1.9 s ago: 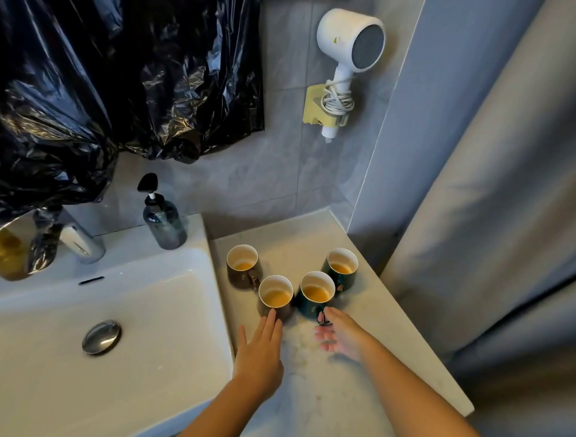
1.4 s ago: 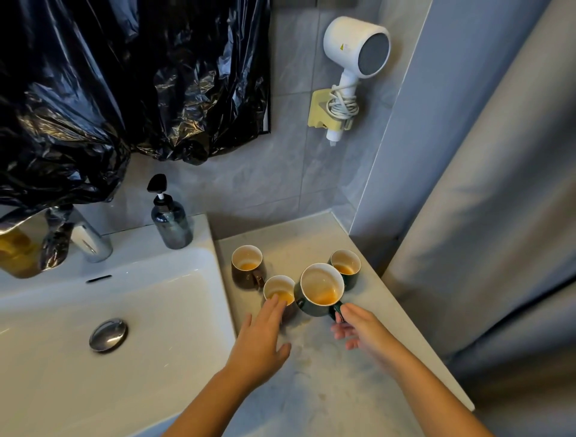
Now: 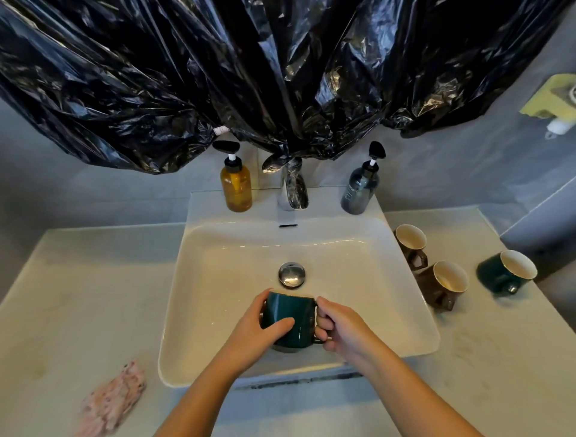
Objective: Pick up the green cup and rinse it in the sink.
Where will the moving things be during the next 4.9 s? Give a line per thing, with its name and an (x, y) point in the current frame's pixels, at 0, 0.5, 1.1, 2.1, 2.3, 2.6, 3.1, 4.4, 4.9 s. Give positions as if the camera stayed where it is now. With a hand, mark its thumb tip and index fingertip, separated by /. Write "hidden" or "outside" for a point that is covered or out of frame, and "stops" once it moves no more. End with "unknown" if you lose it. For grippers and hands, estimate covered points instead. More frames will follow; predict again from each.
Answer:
dark green mug: (292, 320) (295, 321) (291, 321) (304, 243) (305, 239) (304, 239) (299, 251) (304, 251) (299, 250)
chrome faucet lever: (275, 163) (275, 163) (275, 163) (274, 159) (275, 155) stops
left hand: (292, 318)/(282, 290) (295, 310)/(281, 298) (293, 301)/(284, 312) (279, 158)/(271, 175) (283, 153)/(272, 167) (280, 150)/(275, 171) (291, 270)/(296, 262) (280, 270)/(282, 269) (276, 269)/(284, 270)
right hand: (316, 299)/(324, 320) (319, 309)/(323, 319) (316, 307)/(311, 312) (308, 245)/(313, 251) (310, 240)/(316, 248) (308, 243)/(315, 252) (312, 247)/(319, 267) (307, 250)/(321, 227) (303, 250)/(314, 229)

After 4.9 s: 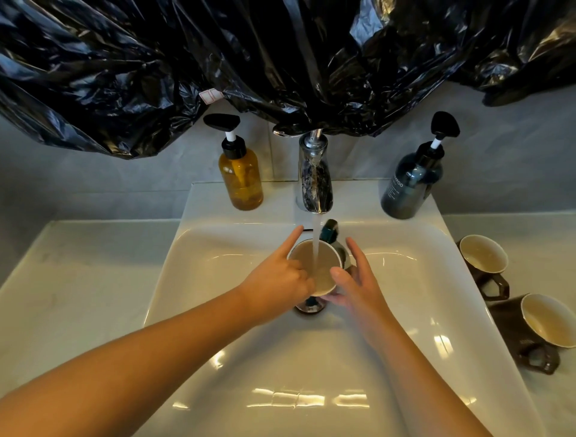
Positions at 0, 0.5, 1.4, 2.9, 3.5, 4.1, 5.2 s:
left hand: (287, 289)/(298, 290) (295, 283)/(305, 276) (279, 284)/(297, 282) (284, 284)/(292, 288) (289, 283)/(302, 284) (294, 285)/(305, 283) (284, 291)/(295, 289)
right hand: (323, 269)/(342, 237) (327, 266)/(342, 242) (322, 282)/(332, 244) (330, 271)/(336, 241) (334, 271)/(339, 239) (329, 274)/(331, 245) (320, 278)/(337, 243)

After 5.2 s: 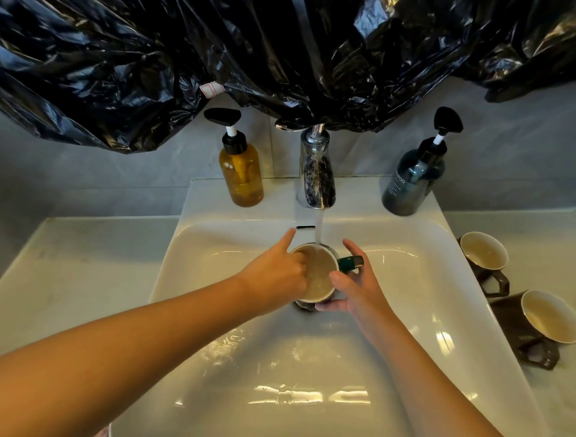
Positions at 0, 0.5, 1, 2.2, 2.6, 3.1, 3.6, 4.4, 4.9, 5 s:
dark green mug: (318, 272) (327, 264) (317, 281) (314, 265) (325, 253) (315, 249) (314, 249) (327, 265) (314, 259) (309, 258)
left hand: (284, 288)/(296, 286) (296, 287)/(307, 286) (299, 300)/(311, 289) (315, 287)/(319, 270) (319, 254)/(324, 240) (302, 215)/(314, 231) (298, 221)/(313, 231) (306, 214)/(328, 243) (286, 223)/(306, 239) (282, 228)/(301, 237)
right hand: (322, 275)/(339, 240) (322, 268)/(350, 231) (322, 267)/(324, 236) (319, 231)/(301, 234) (341, 215)/(318, 229) (336, 220)/(309, 229) (334, 221)/(308, 231) (334, 235)/(316, 252) (323, 224)/(307, 242) (325, 224)/(307, 240)

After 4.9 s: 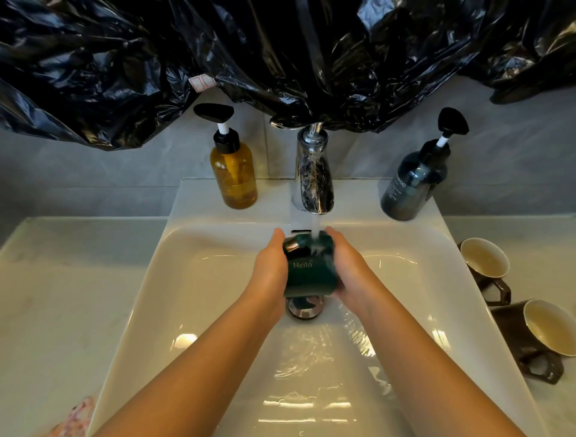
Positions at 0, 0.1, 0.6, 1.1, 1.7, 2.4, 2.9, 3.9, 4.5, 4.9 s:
dark green mug: (310, 265) (305, 264) (301, 261) (302, 261) (312, 255) (290, 255) (312, 246) (306, 257) (305, 261) (302, 252)
left hand: (281, 227)/(301, 244) (277, 232)/(297, 241) (272, 251)/(287, 244) (280, 245)/(291, 255) (283, 235)/(301, 253) (251, 240)/(258, 242) (317, 246)/(280, 230) (276, 240)/(290, 238) (284, 244)/(300, 251) (284, 236)/(287, 217)
right hand: (320, 228)/(303, 246) (321, 228)/(303, 244) (326, 229)/(298, 234) (327, 232)/(305, 240) (331, 255)/(305, 251) (317, 245)/(295, 245) (327, 251)/(308, 242) (314, 242)/(323, 217) (338, 236)/(328, 244) (320, 254)/(328, 280)

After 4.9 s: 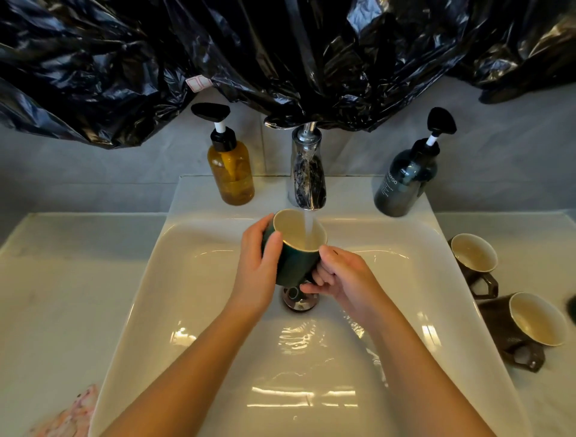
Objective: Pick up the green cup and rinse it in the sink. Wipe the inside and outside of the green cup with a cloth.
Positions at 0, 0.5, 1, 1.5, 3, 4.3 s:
dark green mug: (296, 247) (298, 262) (317, 254) (320, 294) (260, 361) (226, 380)
pink patterned cloth: (70, 415) (70, 415) (70, 415) (70, 415) (70, 415) (83, 400)
left hand: (279, 231)/(283, 214) (279, 283)/(300, 269) (272, 214)/(282, 184) (271, 233)/(253, 165) (257, 346)/(226, 340) outside/(20, 432)
right hand: (314, 249)/(321, 274) (304, 284)/(320, 284) (328, 269)/(348, 278) (332, 303)/(346, 315) (293, 355)/(291, 364) (234, 413)/(269, 430)

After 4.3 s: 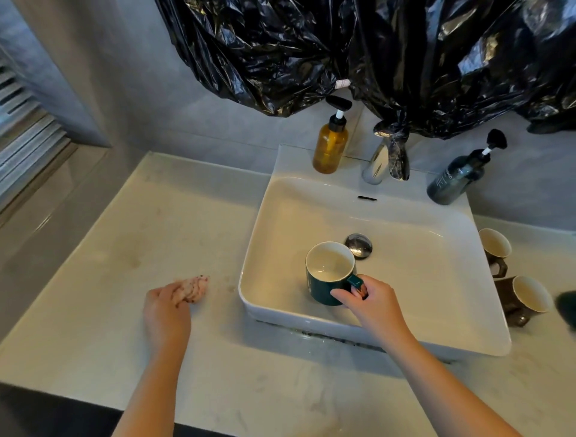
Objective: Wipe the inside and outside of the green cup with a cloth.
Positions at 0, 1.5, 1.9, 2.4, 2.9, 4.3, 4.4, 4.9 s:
dark green mug: (330, 272) (358, 282) (360, 280) (363, 270) (359, 280) (388, 280) (389, 278) (382, 278)
pink patterned cloth: (187, 290) (377, 277) (372, 278) (374, 259) hidden (416, 282) (412, 280) (408, 275)
left hand: (178, 306)/(177, 287) (342, 306)/(368, 287) (341, 309)/(345, 292) (346, 290)/(379, 267) (337, 304)/(345, 303) (396, 285)/(395, 293) (394, 280)/(384, 295) (397, 288)/(387, 304)
right hand: (332, 291)/(357, 300) (360, 306)/(385, 316) (365, 308)/(386, 316) (366, 296)/(380, 301) (364, 307)/(386, 314) (385, 307)/(397, 308) stops

